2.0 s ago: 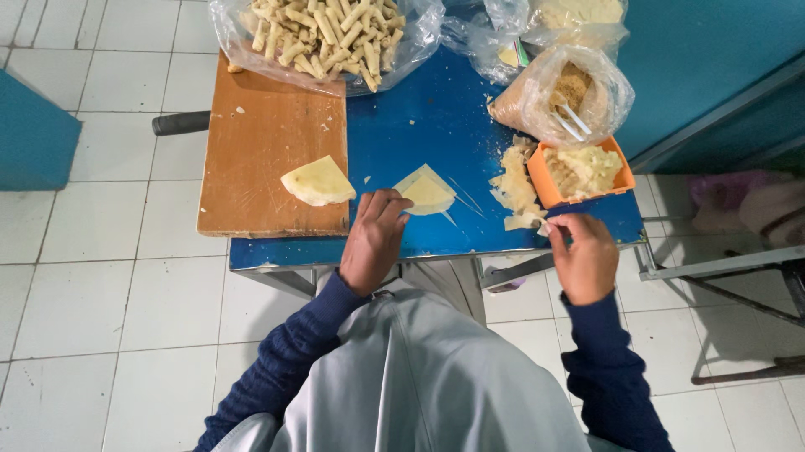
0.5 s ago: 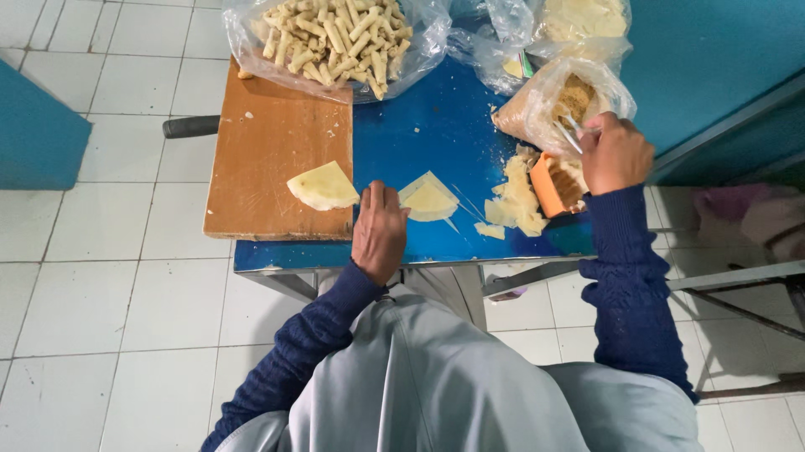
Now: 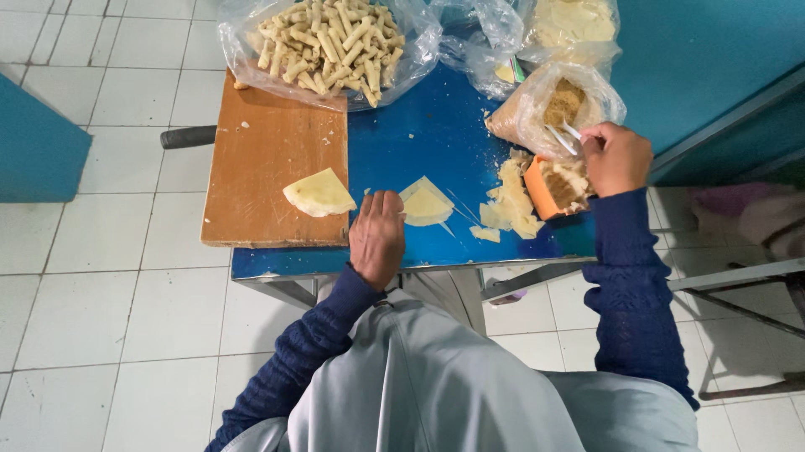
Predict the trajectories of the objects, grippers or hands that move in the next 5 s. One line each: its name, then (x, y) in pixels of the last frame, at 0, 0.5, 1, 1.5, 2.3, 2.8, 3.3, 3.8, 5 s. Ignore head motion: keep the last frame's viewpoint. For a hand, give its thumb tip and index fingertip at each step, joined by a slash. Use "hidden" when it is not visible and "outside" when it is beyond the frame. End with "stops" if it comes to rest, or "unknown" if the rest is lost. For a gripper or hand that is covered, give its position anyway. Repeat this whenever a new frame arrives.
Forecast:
white plastic spoon: (571, 129) (588, 128) (590, 132) (582, 131) (444, 207) (481, 189) (581, 130) stops
left hand: (401, 214)/(396, 206) (401, 217)/(398, 200) (402, 217)/(399, 199) (401, 215)/(399, 197) (405, 211)/(405, 194) (414, 215)/(412, 194) (416, 217)/(416, 201) (416, 217)/(417, 201) (420, 209)/(418, 204)
right hand: (587, 135)/(587, 131) (607, 145)/(604, 138) (618, 152)/(615, 145) (612, 156)/(608, 149) (484, 213)/(476, 205) (521, 211)/(516, 202) (529, 174)/(524, 168) (445, 228)/(450, 207) (428, 209)/(430, 201)

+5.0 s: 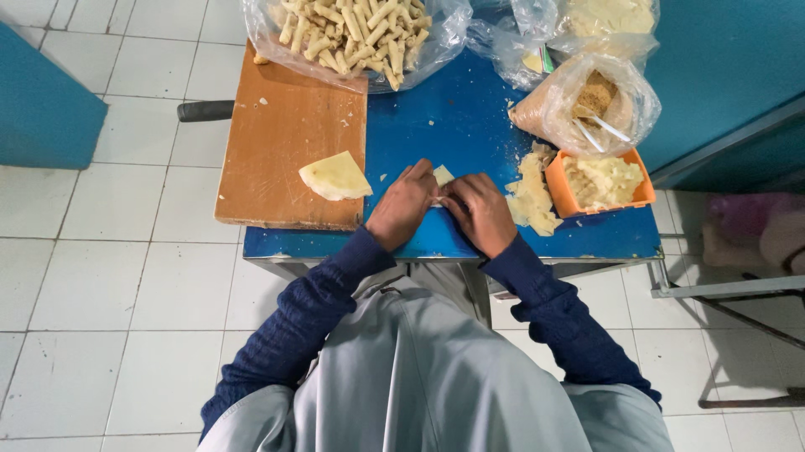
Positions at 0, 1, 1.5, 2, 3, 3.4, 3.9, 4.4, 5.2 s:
white plastic spoon: (609, 128) (609, 128) (609, 128) (609, 128) (613, 102) (597, 99) (611, 123) (453, 201) (558, 154)
pale triangular pastry wrapper: hidden (437, 194) (434, 189) (444, 188) (455, 185) (444, 194) (429, 194) stops
left hand: (434, 198)/(432, 193) (422, 218)/(434, 200) (430, 220)/(443, 202) (428, 226)/(450, 201) (451, 184)/(444, 179) (427, 196)/(421, 186) (411, 202)/(406, 180) (410, 200)/(405, 179) (424, 215)/(418, 188)
right hand: (442, 199)/(445, 191) (459, 189)/(440, 159) (443, 174)/(430, 163) outside (621, 109)/(620, 108) (602, 94)/(595, 92) (628, 138)/(621, 129) (481, 213)/(475, 206) (586, 180)/(586, 167)

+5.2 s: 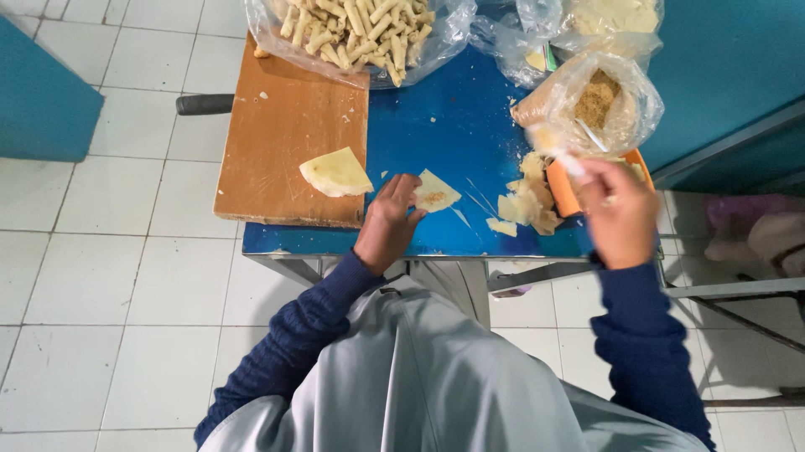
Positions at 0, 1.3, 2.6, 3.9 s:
white plastic spoon: (560, 153) (597, 109) stops
pale triangular pastry wrapper: (434, 193) (429, 191) (428, 187) (416, 170)
left hand: (424, 212)/(419, 186) (427, 217)/(424, 191) (426, 197)/(422, 188) (404, 207)/(414, 173)
right hand: (587, 179)/(587, 166) (456, 201)/(448, 187) (431, 200)/(435, 191) (440, 174)/(418, 148)

